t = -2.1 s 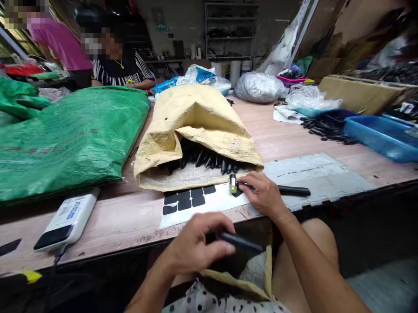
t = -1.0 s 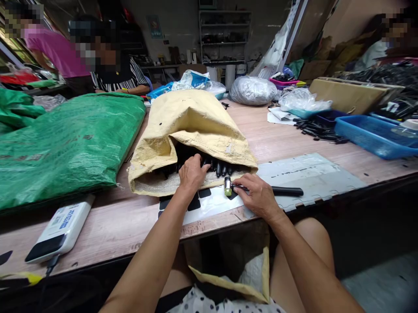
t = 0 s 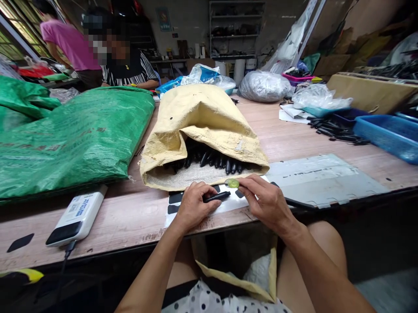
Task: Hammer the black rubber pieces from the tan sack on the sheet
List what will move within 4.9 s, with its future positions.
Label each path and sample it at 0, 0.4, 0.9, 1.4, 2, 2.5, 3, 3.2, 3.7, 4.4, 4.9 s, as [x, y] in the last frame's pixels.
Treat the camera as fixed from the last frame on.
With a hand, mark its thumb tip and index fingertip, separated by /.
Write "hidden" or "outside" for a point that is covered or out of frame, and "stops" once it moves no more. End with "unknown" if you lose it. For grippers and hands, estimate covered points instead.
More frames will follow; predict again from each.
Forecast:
small mallet with yellow-green head and black handle: [272, 196] [260, 203] [274, 199] [277, 193] [279, 193] [279, 193] [278, 192] [279, 193] [278, 192] [268, 197] [268, 197]
black tapered rubber piece: [217, 197] [214, 198] [217, 197] [215, 198] [250, 275] hidden hidden hidden hidden hidden hidden
left hand: [218, 201]/[217, 197] [219, 201]/[216, 199] [218, 202]/[217, 198] [214, 203]/[215, 196] [240, 275]/[243, 265] unknown
right hand: [243, 188]/[234, 181] [230, 195]/[222, 191] [242, 188]/[234, 184] [246, 186]/[243, 184] [247, 187]/[243, 184] [247, 187]/[243, 184] [247, 187]/[243, 184] [247, 187]/[243, 184] [247, 187]/[243, 184] [234, 188]/[225, 182] [237, 187]/[229, 182]

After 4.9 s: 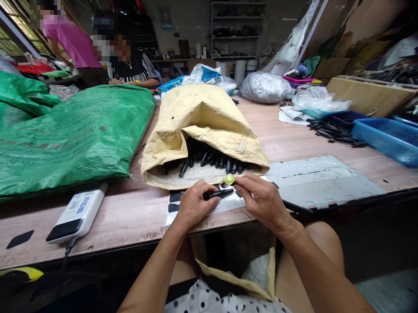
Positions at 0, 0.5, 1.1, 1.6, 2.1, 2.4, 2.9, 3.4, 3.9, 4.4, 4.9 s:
small mallet with yellow-green head and black handle: [269, 196] [278, 193] [280, 193] [281, 192] [281, 192] [281, 192] [283, 194] [272, 194] [282, 200] [287, 195] [284, 190]
right hand: [238, 186]/[229, 181] [248, 183]/[242, 180] [250, 186]/[245, 182] [227, 198]/[223, 189] [221, 194]/[221, 189] [231, 193]/[234, 185] [262, 186]/[260, 186] [254, 190]/[242, 177] [261, 185]/[253, 176] [267, 186]/[261, 178] [244, 191]/[241, 177]

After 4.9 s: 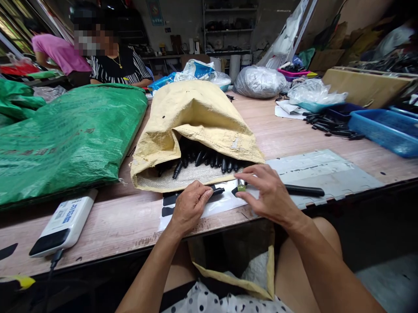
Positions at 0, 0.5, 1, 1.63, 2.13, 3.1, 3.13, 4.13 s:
black tapered rubber piece: [177, 170] [177, 170] [177, 170] [177, 170] [177, 170] [177, 170] [177, 170] [213, 193]
left hand: [211, 191]/[215, 194] [212, 192]/[215, 197] [209, 187]/[208, 201] [214, 195]/[215, 192] [215, 195]/[214, 195] [234, 252]/[239, 237] [236, 256]/[240, 241] [216, 196]/[215, 191]
right hand: [240, 191]/[236, 177] [217, 200]/[223, 196] [213, 203]/[219, 195] [215, 198]/[221, 197] [242, 188]/[241, 173] [253, 184]/[254, 183] [253, 184]/[254, 183] [253, 183]/[252, 180]

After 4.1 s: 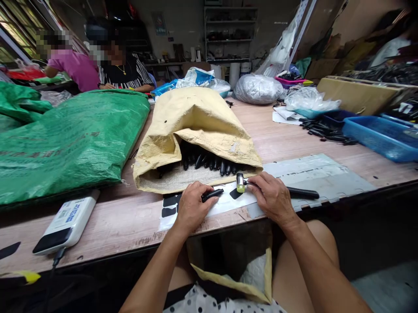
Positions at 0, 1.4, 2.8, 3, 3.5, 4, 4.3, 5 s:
black tapered rubber piece: [212, 195] [211, 194] [217, 194] [217, 195] [248, 254] hidden hidden hidden
left hand: [215, 197]/[214, 192] [212, 197]/[214, 193] [213, 193]/[213, 203] [213, 193]/[212, 205] [239, 251]/[244, 250] unknown
right hand: [251, 185]/[250, 182] [244, 185]/[240, 181] [217, 197]/[218, 192] [220, 197]/[221, 191] [239, 191]/[244, 188] [241, 189]/[244, 188] [241, 189]/[244, 188] [246, 191]/[244, 186]

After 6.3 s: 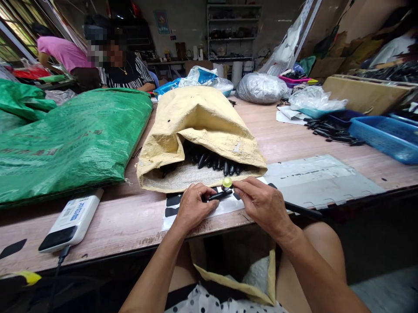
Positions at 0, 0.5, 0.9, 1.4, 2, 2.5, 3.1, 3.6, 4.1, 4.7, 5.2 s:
small mallet with yellow-green head and black handle: [272, 200] [282, 197] [282, 198] [282, 198] [282, 197] [283, 198] [282, 198] [283, 198] [282, 198] [264, 206] [270, 206]
black tapered rubber piece: [219, 195] [218, 196] [218, 194] [252, 262] hidden hidden hidden hidden hidden hidden hidden
black tapered rubber piece: hidden hidden hidden hidden hidden hidden hidden [199, 173] [216, 197] stops
left hand: [215, 201]/[217, 196] [215, 201]/[218, 196] [215, 196]/[217, 196] [238, 260]/[244, 255] [248, 291]/[245, 284] [179, 157]/[170, 143] [178, 160]/[174, 160] [200, 176]/[200, 171] [218, 202]/[219, 195] stops
right hand: [240, 188]/[232, 183] [252, 186]/[248, 183] [251, 191]/[246, 187] [251, 191]/[247, 186] [250, 191]/[247, 186] [251, 191]/[247, 186] [251, 192]/[247, 187] [251, 192]/[248, 187] [251, 191]/[248, 187] [236, 196]/[225, 188] [239, 194]/[230, 186]

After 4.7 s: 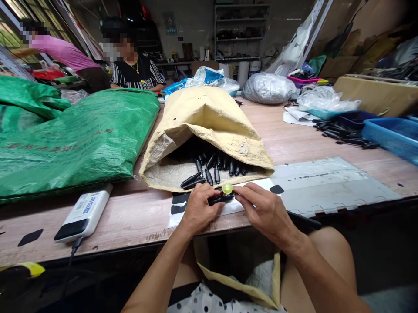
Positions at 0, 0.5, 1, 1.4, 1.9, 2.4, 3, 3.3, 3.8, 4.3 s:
small mallet with yellow-green head and black handle: [272, 207] [277, 207] [283, 197] [284, 199] [283, 198] [285, 199] [284, 198] [284, 198] [286, 199] [272, 205]
black tapered rubber piece: [221, 199] [221, 198] [220, 197] [222, 197] [254, 250] hidden hidden hidden hidden hidden
black tapered rubber piece: [191, 180] [191, 180] [191, 180] [191, 180] [191, 180] [191, 180] [191, 178] [190, 174] [222, 200] [222, 201]
left hand: [222, 203]/[225, 199] [222, 202]/[225, 197] [222, 198]/[225, 198] [222, 198]/[225, 198] [248, 255]/[252, 248] [237, 262]/[239, 249] [189, 177]/[189, 177] [190, 177]/[190, 177] [221, 203]/[221, 198] [220, 205]/[223, 199]
right hand: [241, 196]/[231, 188] [245, 195]/[236, 186] [253, 186]/[247, 181] [253, 189]/[248, 185] [253, 190]/[249, 185] [253, 190]/[249, 185] [253, 190]/[249, 185] [253, 190]/[249, 185] [255, 190]/[249, 185] [247, 192]/[236, 185]

